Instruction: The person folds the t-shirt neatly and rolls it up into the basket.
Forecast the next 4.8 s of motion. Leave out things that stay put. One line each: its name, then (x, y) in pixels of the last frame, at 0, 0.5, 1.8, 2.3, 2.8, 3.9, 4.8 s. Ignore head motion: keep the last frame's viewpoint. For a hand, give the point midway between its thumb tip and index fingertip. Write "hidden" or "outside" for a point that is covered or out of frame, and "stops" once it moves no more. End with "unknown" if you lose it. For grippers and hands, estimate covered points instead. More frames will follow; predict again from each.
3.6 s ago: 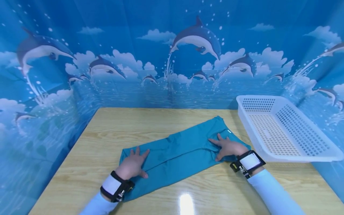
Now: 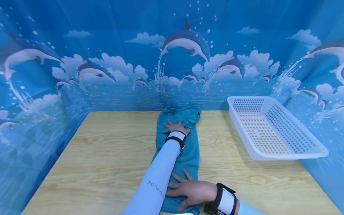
teal t-shirt: (183, 158) (184, 158) (177, 157) (178, 158) (176, 157) (176, 147) (175, 140)
left hand: (183, 124) (181, 124) (172, 172) (166, 190) (161, 193) (161, 171) (166, 167)
right hand: (170, 203) (178, 202) (191, 192) (191, 192) (193, 195) (188, 169) (181, 165)

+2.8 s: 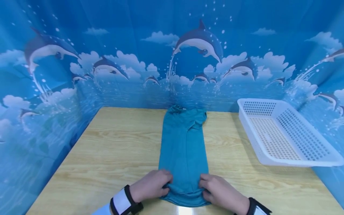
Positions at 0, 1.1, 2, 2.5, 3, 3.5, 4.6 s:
teal t-shirt: (184, 155) (184, 146) (184, 139) (184, 137) (184, 136) (184, 136) (185, 142)
left hand: (169, 190) (169, 168) (175, 165) (180, 167) (179, 162) (180, 157) (177, 155)
right hand: (200, 194) (195, 168) (189, 164) (187, 156) (189, 155) (189, 161) (188, 164)

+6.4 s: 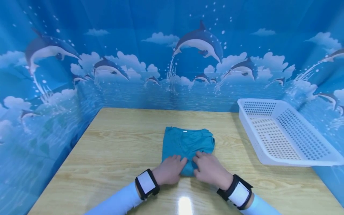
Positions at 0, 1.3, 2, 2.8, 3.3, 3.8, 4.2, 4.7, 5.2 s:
teal t-shirt: (188, 149) (189, 155) (191, 155) (191, 157) (190, 159) (190, 161) (191, 162) (189, 162) (190, 165)
left hand: (181, 171) (181, 168) (183, 158) (183, 168) (183, 170) (183, 169) (179, 169) (183, 166) (186, 167)
right hand: (194, 166) (193, 170) (193, 170) (192, 165) (194, 166) (194, 166) (194, 171) (194, 173) (194, 170)

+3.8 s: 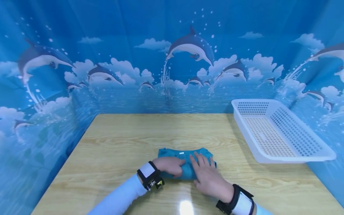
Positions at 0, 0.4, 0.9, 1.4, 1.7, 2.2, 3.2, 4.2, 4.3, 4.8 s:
teal t-shirt: (187, 163) (187, 164) (186, 164) (187, 167) (187, 173) stops
left hand: (180, 171) (176, 172) (180, 168) (182, 169) (183, 172) (181, 174) (185, 169) (167, 166) stops
right hand: (191, 168) (191, 173) (191, 175) (191, 172) (189, 170) (189, 173) (189, 162) (203, 170) stops

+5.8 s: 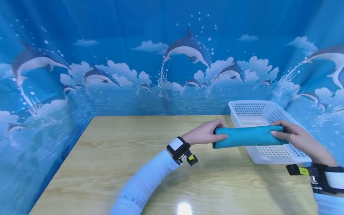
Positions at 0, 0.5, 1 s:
teal t-shirt: (250, 136) (280, 137) (297, 138)
left hand: (225, 134) (261, 134) (269, 141)
right hand: (269, 129) (299, 126) (320, 127)

